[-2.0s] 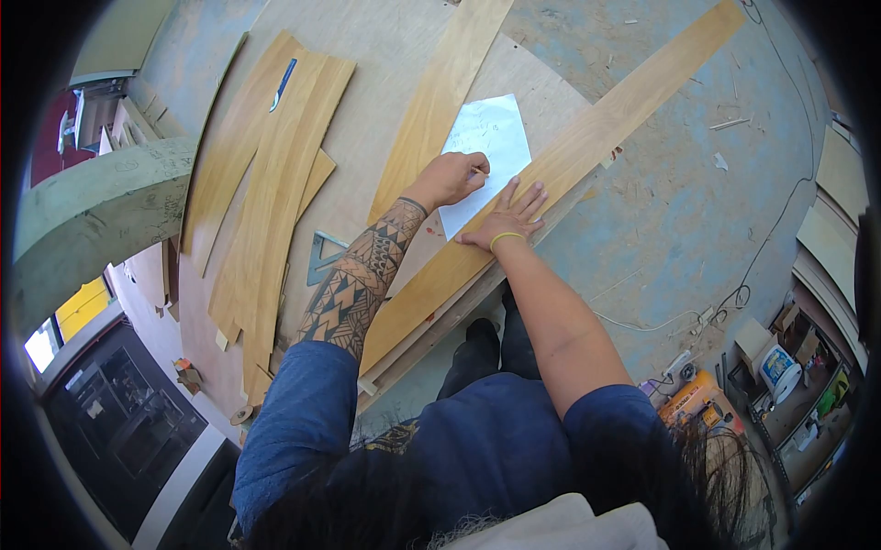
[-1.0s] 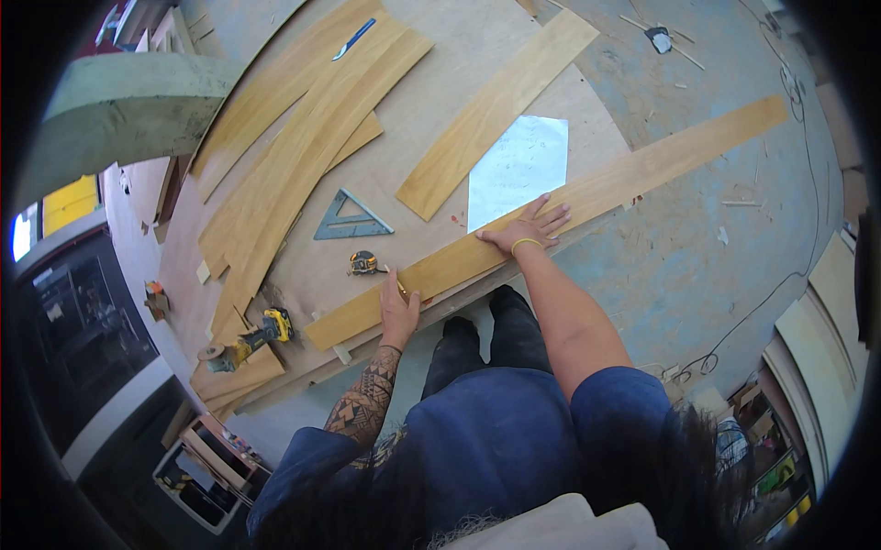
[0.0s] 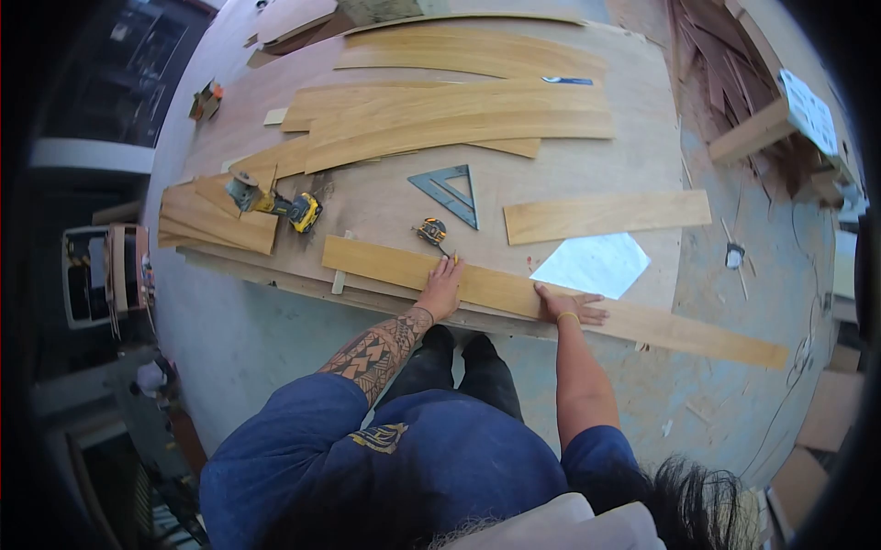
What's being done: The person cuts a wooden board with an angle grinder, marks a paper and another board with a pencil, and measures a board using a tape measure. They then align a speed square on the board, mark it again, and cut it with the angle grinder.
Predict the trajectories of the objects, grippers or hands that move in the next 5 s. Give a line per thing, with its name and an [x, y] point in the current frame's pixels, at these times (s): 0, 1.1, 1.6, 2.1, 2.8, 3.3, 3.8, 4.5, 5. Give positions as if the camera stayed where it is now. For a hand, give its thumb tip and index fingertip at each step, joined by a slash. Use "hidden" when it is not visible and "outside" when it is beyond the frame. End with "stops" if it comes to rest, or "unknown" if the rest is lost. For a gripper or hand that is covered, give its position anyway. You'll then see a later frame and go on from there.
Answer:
long wooden board: [564, 302] [566, 318] [584, 330] [559, 319] [586, 303] [562, 297] [544, 240] [557, 181] [557, 181]
short wooden board: [608, 213] [608, 213] [608, 213] [564, 228] [432, 292] [346, 294] [338, 339] [394, 275] [386, 266]
stack of thin wooden boards: [454, 114] [395, 120] [457, 97] [432, 105] stops
left hand: [456, 297]/[460, 255] [422, 132]/[423, 139] [452, 131]/[450, 125] [526, 246]/[521, 206] [324, 295]/[329, 257] [257, 301]/[257, 274] [257, 385]/[242, 357] [296, 279]/[300, 248] [329, 273]/[321, 253]
right hand: [538, 285]/[604, 294] [536, 280]/[563, 279] [537, 285]/[603, 297] [537, 287]/[601, 295] [574, 309]/[599, 305] [476, 294]/[480, 260] [497, 263]/[489, 205] [443, 210]/[458, 195] [418, 222]/[434, 205]

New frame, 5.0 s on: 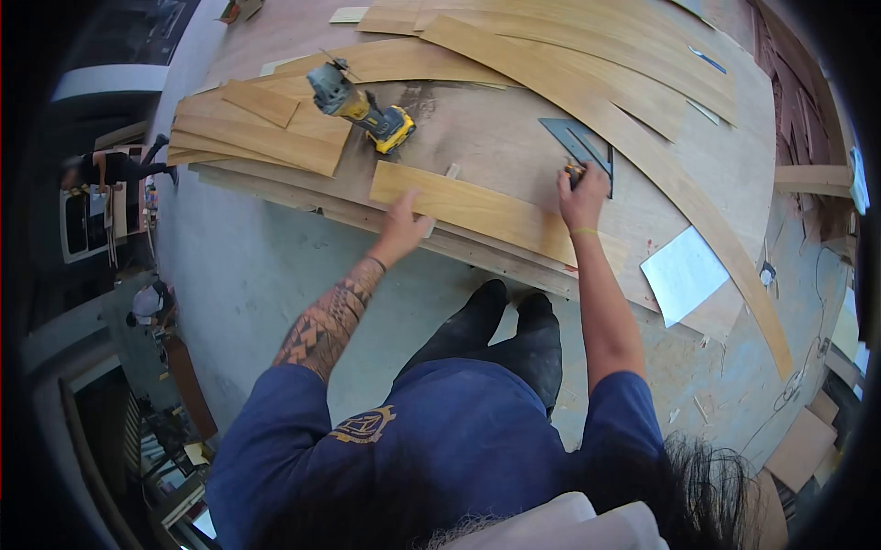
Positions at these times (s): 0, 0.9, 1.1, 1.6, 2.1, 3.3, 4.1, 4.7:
short wooden board: [496, 213] [499, 215] [499, 215] [506, 219] stops
yellow tape measure: [574, 173] [534, 256] [587, 269] [600, 261] stops
yellow pencil: hidden hidden [382, 177] [485, 211] [484, 216] hidden [489, 224] [475, 215]
left hand: [429, 212]/[420, 185] [413, 198]/[412, 208] [390, 159]/[393, 166] [490, 212]/[495, 204] [494, 215]/[491, 209] [508, 218]/[507, 212] [497, 225]/[494, 219] [484, 215]/[481, 210]
right hand: [557, 175]/[578, 161] [524, 257]/[531, 234] [584, 267]/[584, 259] [600, 255]/[601, 252] stops

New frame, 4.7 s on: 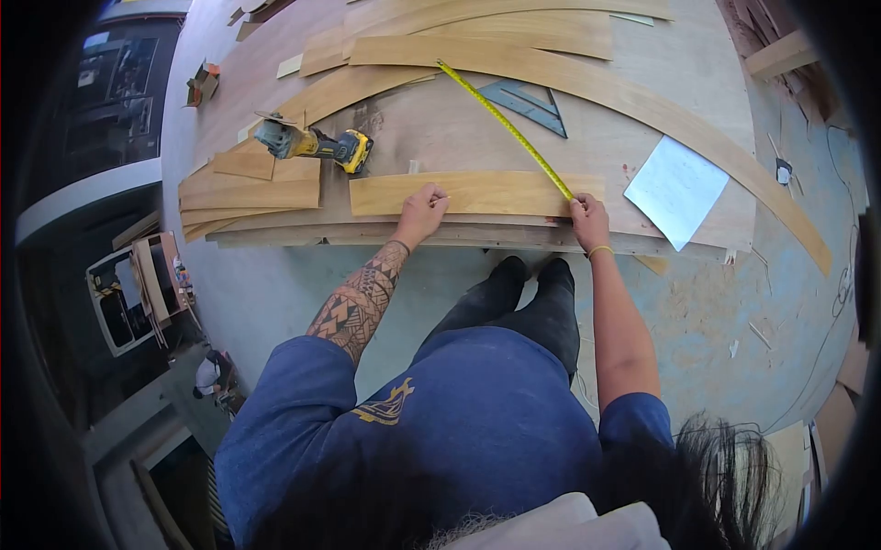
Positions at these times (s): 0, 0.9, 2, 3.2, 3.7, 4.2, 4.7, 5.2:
short wooden board: [478, 192] [479, 192] [466, 192] [466, 192] [466, 192] [474, 190] [416, 218] [369, 228]
yellow tape measure: [577, 203] [576, 203] [519, 198] [523, 209] [519, 205] [510, 217] [592, 245] [593, 241]
yellow pencil: [438, 198] [469, 203] [452, 243] [443, 258] hidden hidden hidden hidden
left hand: [445, 195]/[443, 192] [475, 201]/[473, 197] [456, 239]/[454, 233] [448, 255]/[448, 250] [437, 229]/[438, 228] [458, 200]/[460, 203] [375, 237]/[382, 230] [333, 253]/[341, 244]
right hand: [571, 196]/[572, 196] [572, 195]/[575, 195] [512, 194]/[516, 193] [515, 206]/[519, 203] [512, 203]/[516, 200] [504, 214]/[507, 209] [588, 243]/[585, 235] [591, 236]/[588, 230]

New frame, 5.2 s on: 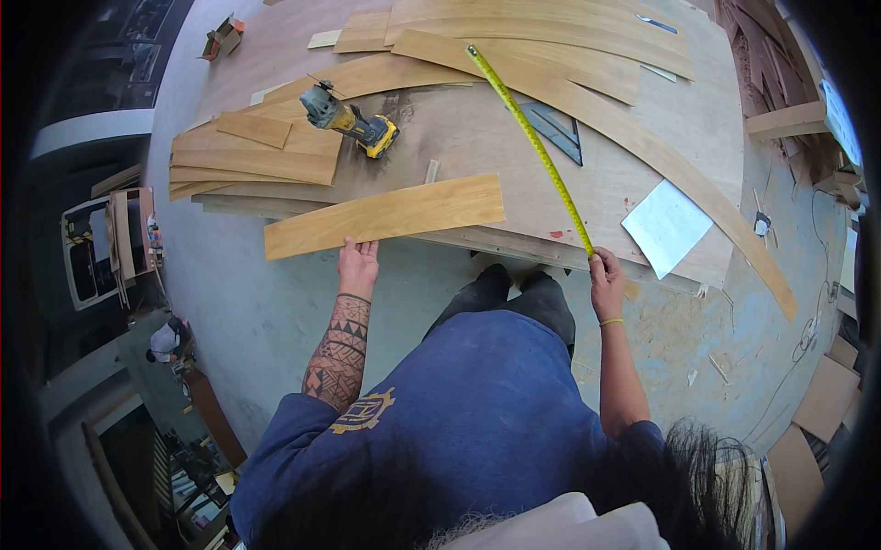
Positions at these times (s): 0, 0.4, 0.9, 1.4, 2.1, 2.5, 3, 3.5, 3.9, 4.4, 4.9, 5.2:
short wooden board: [385, 214] [403, 206] [388, 179] [378, 180] [397, 183] [402, 181] [408, 183] [408, 183] [408, 183] [408, 183] [405, 183] [412, 191]
yellow tape measure: [595, 260] [556, 253] [450, 195] [428, 180] [518, 197] [521, 195] [521, 196] [523, 198] [523, 198] [523, 197] [511, 229] [555, 238]
yellow pencil: hidden hidden hidden hidden [385, 192] [395, 196] [485, 199] [486, 198] [486, 196] [479, 189] [420, 185] hidden
left hand: [345, 233]/[352, 225] [377, 210]/[382, 208] [375, 197]/[378, 195] [397, 205]/[388, 186] [396, 208]/[390, 182] [408, 191]/[401, 178] [488, 195]/[487, 187] [492, 199]/[491, 192] [492, 197]/[491, 192] [488, 187]/[486, 182] [430, 174]/[432, 167] [417, 173]/[415, 166]
right hand: [594, 256]/[591, 250] [558, 250]/[558, 244] [453, 193]/[459, 191] [428, 179]/[437, 176] [521, 196]/[520, 192] [523, 197]/[518, 190] [522, 198]/[518, 191] [523, 198]/[518, 192] [523, 198]/[518, 192] [522, 198]/[519, 191] [504, 231]/[508, 223] [546, 234]/[557, 232]

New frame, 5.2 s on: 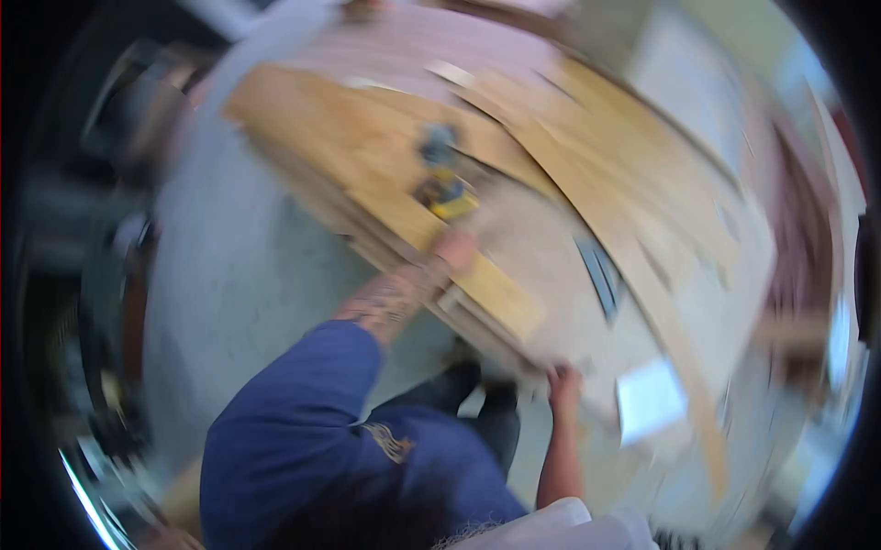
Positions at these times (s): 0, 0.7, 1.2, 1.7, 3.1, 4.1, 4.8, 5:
short wooden board: [447, 261] [339, 236] [473, 288] [512, 308] [529, 320] [532, 320] [492, 285] [493, 286]
yellow tape measure: [557, 371] hidden hidden [615, 348] stops
triangular speed square: [600, 275] hidden hidden [528, 294] [470, 276] [477, 278] [474, 275] [488, 261]
left hand: [469, 252]/[470, 244] [312, 278]/[314, 278] [446, 305]/[451, 317] [492, 313]/[496, 322] [436, 255]/[437, 242] [435, 278]/[443, 267] [416, 288]/[417, 282] [408, 302]/[411, 297]
right hand: [549, 363]/[559, 365] [541, 293]/[563, 280] [574, 303]/[580, 293] [557, 313]/[556, 303] [500, 277]/[501, 271] [501, 283]/[507, 276] [505, 276]/[508, 272] [519, 269]/[525, 265]

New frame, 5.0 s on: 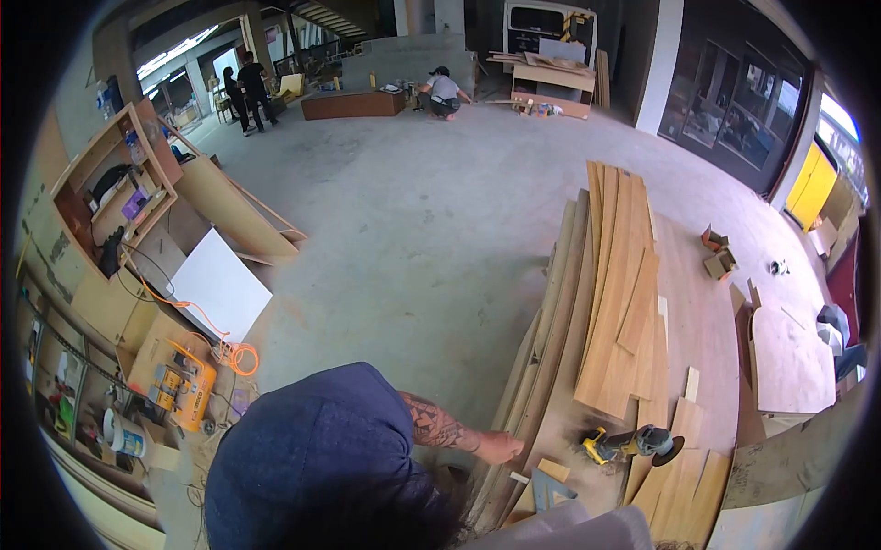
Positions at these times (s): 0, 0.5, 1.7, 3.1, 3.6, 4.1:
short wooden board: [530, 502] [505, 535] [498, 534] [497, 535] hidden hidden
triangular speed square: [551, 491] outside stops
yellow cordless angle grinder: [630, 444] [630, 444] [617, 432] [541, 453] stops
yellow pencil: hidden [521, 528] outside stops
left hand: [510, 452]/[514, 451] [528, 534]/[518, 528] [606, 450]/[622, 430] [535, 460]/[545, 451] stops
right hand: [552, 517]/[555, 519] outside [498, 526]/[537, 535] [500, 525]/[537, 535] unknown

